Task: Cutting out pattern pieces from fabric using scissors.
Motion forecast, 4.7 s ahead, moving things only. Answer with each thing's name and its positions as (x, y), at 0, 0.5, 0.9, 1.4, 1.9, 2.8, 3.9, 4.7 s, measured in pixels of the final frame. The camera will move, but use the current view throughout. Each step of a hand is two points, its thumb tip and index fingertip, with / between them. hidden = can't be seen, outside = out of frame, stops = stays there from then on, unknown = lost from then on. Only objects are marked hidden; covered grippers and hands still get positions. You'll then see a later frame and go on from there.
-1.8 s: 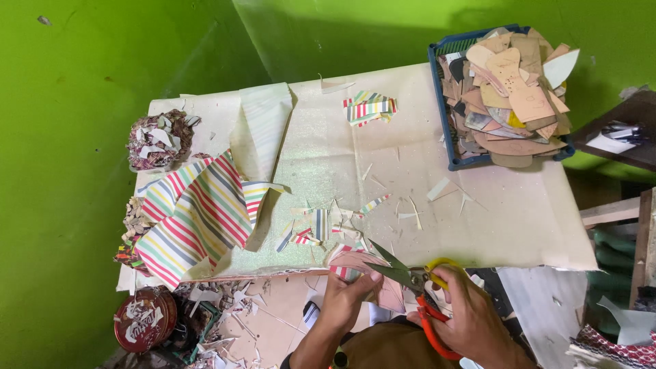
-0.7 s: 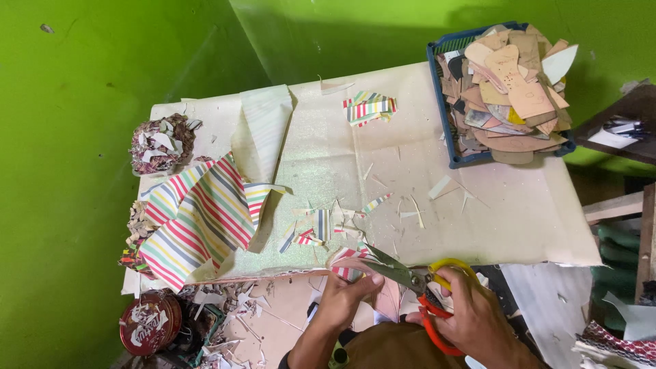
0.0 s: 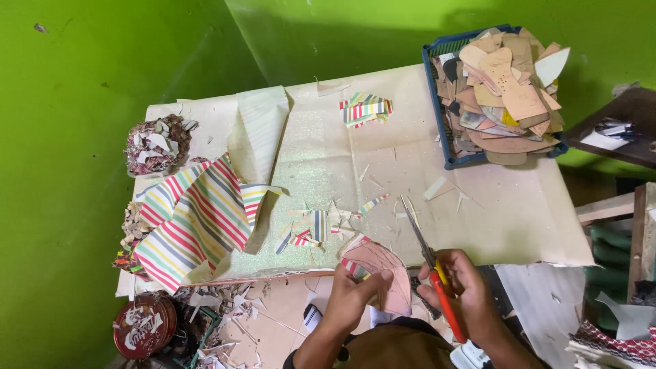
scissors with red and yellow handles: (429, 258) (414, 249) (413, 253) (422, 274) (419, 278) (416, 285) (413, 291) (411, 290)
pink pattern template with striped fabric: (384, 270) (389, 269) (391, 274) (383, 276) (385, 284) (383, 288) stops
left hand: (386, 274)/(386, 263) (392, 268)/(395, 262) (378, 260)/(380, 254) (363, 260)/(365, 253) (367, 267)/(369, 260) (363, 270)/(364, 264) (363, 280)/(367, 273) (362, 278)/(364, 274)
right hand: (423, 292)/(430, 266) (409, 276)/(417, 258) (409, 282)/(417, 263) (421, 313)/(438, 268) (415, 320)/(441, 265) (412, 324)/(441, 276) (411, 336)/(431, 273) (405, 323)/(430, 283)

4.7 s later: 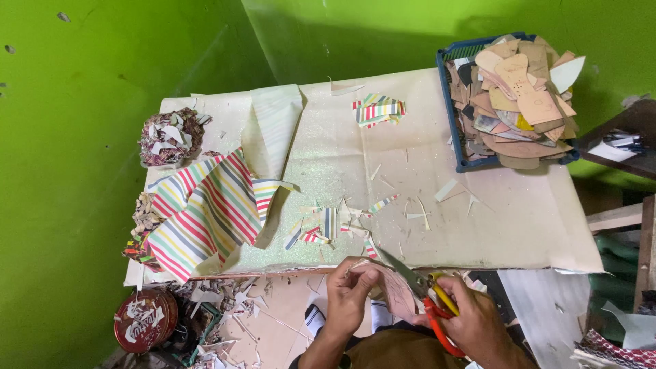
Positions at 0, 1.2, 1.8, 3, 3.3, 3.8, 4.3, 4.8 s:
scissors with red and yellow handles: (422, 286) (334, 253) (338, 225) (348, 254) (361, 259) (384, 247) (398, 248) (397, 253)
pink pattern template with striped fabric: (395, 287) (299, 315) (279, 256) (263, 230) (288, 212) (327, 207) (342, 207) (339, 215)
left hand: (374, 272)/(377, 268) (301, 293)/(294, 268) (221, 254)/(269, 249) (278, 234)/(280, 225) (306, 217)/(306, 209) (347, 207)/(348, 204) (364, 205)/(365, 203) (361, 213)/(357, 209)
right hand: (415, 319)/(441, 280) (323, 281)/(332, 256) (317, 248)/(332, 235) (337, 278)/(339, 270) (346, 288)/(355, 255) (374, 275)/(374, 251) (390, 279)/(395, 254) (386, 280)/(397, 263)

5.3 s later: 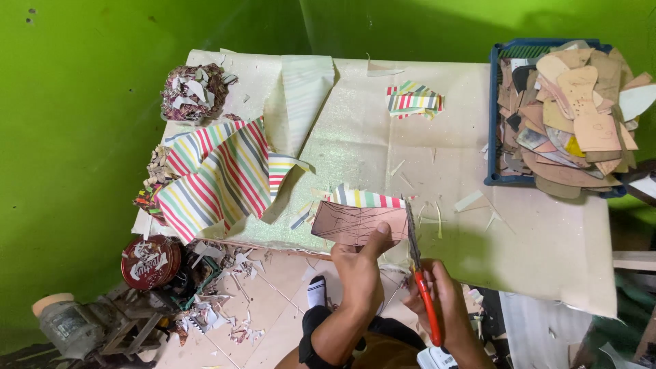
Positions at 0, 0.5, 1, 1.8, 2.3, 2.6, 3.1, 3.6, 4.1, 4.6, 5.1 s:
scissors with red and yellow handles: (415, 261) (412, 263) (411, 265) (358, 259) (367, 262) (354, 280) (346, 292) (338, 292) (326, 292) (331, 299) (348, 303)
pink pattern template with striped fabric: (360, 221) (354, 227) (337, 228) (288, 243) (271, 240) (268, 231) (278, 225) (283, 231) (280, 232) (285, 239) (296, 243)
left hand: (383, 226)/(381, 220) (374, 232)/(374, 227) (356, 236)/(357, 230) (295, 262)/(298, 257) (268, 260)/(274, 231) (268, 248)/(269, 215) (278, 242)/(278, 215) (285, 250)/(284, 229) (282, 253)/(280, 232) (288, 259)/(285, 235) (301, 263)/(297, 238)
right hand: (401, 295)/(413, 270) (397, 304)/(408, 274) (387, 297)/(403, 270) (349, 283)/(366, 273) (357, 282)/(361, 280) (354, 302)/(355, 291) (339, 324)/(347, 296) (328, 324)/(333, 305) (316, 319)/(323, 306) (318, 329)/(331, 317) (337, 331)/(347, 323)

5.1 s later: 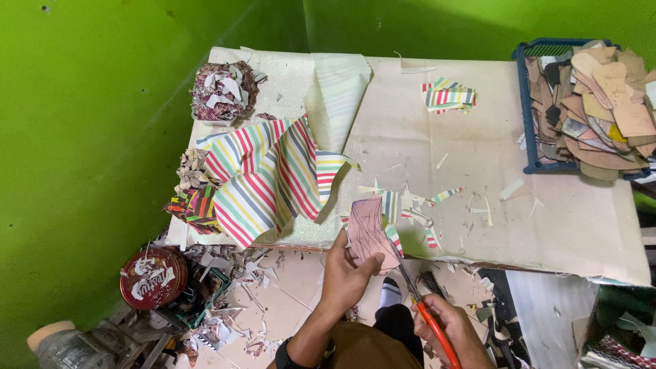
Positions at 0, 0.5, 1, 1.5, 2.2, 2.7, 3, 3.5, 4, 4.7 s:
scissors with red and yellow handles: (414, 293) (446, 286) (470, 278) (472, 272) (483, 279) (523, 241) (512, 241) (510, 243) (499, 286) (482, 276)
pink pattern template with striped fabric: (370, 236) (409, 239) (435, 237) (445, 236) (440, 233) (465, 240) (469, 242) (476, 247) (451, 235) (470, 248)
left hand: (380, 255)/(369, 231) (423, 260)/(407, 233) (453, 258)/(434, 231) (465, 258)/(445, 232) (462, 252)/(437, 222) (488, 256)/(471, 238) (493, 258)/(481, 243) (476, 243)/(470, 230) (445, 228)/(440, 219) (463, 240)/(458, 228)
right hand: (411, 322)/(414, 313) (450, 320)/(447, 306) (483, 303)/(467, 296) (483, 299)/(470, 288) (500, 328)/(484, 295) (503, 266)/(511, 245) (491, 265)/(503, 249) (496, 270)/(503, 254) (519, 327)/(507, 301) (493, 306)/(479, 292)

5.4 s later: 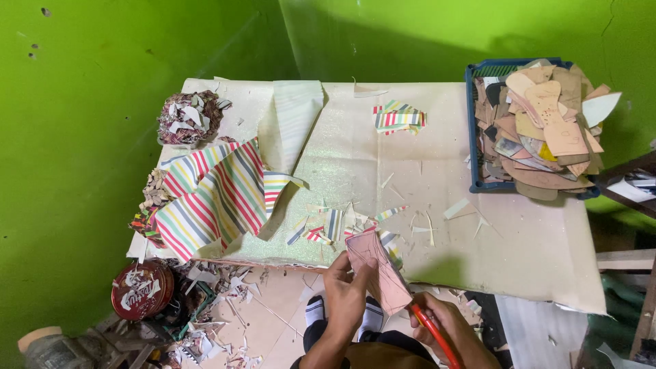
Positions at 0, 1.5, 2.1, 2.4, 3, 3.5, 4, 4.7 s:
scissors with red and yellow handles: (410, 301) (410, 312) (416, 315) (418, 309) (430, 276) (434, 280) (428, 282) (441, 313)
pink pattern template with striped fabric: (379, 271) (374, 280) (381, 287) (365, 275) (392, 281) (394, 285) (394, 292) (373, 287)
left hand: (373, 262)/(373, 254) (368, 273)/(366, 254) (374, 276)/(373, 257) (357, 267)/(353, 249) (387, 276)/(384, 257) (388, 279)/(385, 261) (379, 275)/(383, 271) (354, 265)/(359, 257)
right hand: (412, 319)/(405, 308) (399, 337)/(402, 314) (410, 345)/(405, 308) (427, 360)/(417, 322) (413, 299)/(425, 282) (417, 302)/(428, 282) (416, 308)/(424, 291) (445, 343)/(438, 313)

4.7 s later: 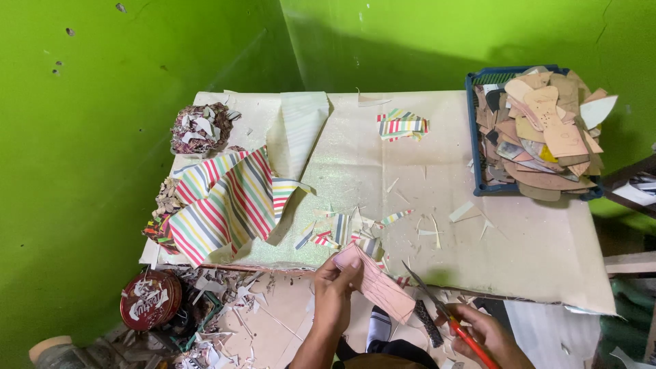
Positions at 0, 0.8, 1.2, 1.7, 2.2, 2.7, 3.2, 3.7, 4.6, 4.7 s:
scissors with red and yellow handles: (444, 311) (427, 314) (423, 313) (420, 314) (417, 313) (417, 315) (417, 311) (410, 305) (430, 298) (428, 298)
pink pattern template with striped fabric: (375, 283) (397, 301) (393, 302) (388, 306) (387, 308) (386, 308) (385, 309) (387, 312) (368, 310) (363, 311)
left hand: (356, 262)/(361, 255) (381, 275)/(385, 273) (379, 278)/(383, 275) (374, 279)/(378, 276) (376, 281)/(379, 279) (373, 280)/(372, 265) (373, 281)/(372, 266) (378, 281)/(377, 267) stops
right hand: (449, 340)/(441, 312) (425, 336)/(417, 315) (418, 318)/(406, 306) (422, 304)/(404, 309) (404, 341)/(399, 305) (407, 339)/(403, 315) (425, 305)/(408, 314) (410, 327)/(406, 314) (448, 290)/(433, 310) (453, 339)/(429, 301)

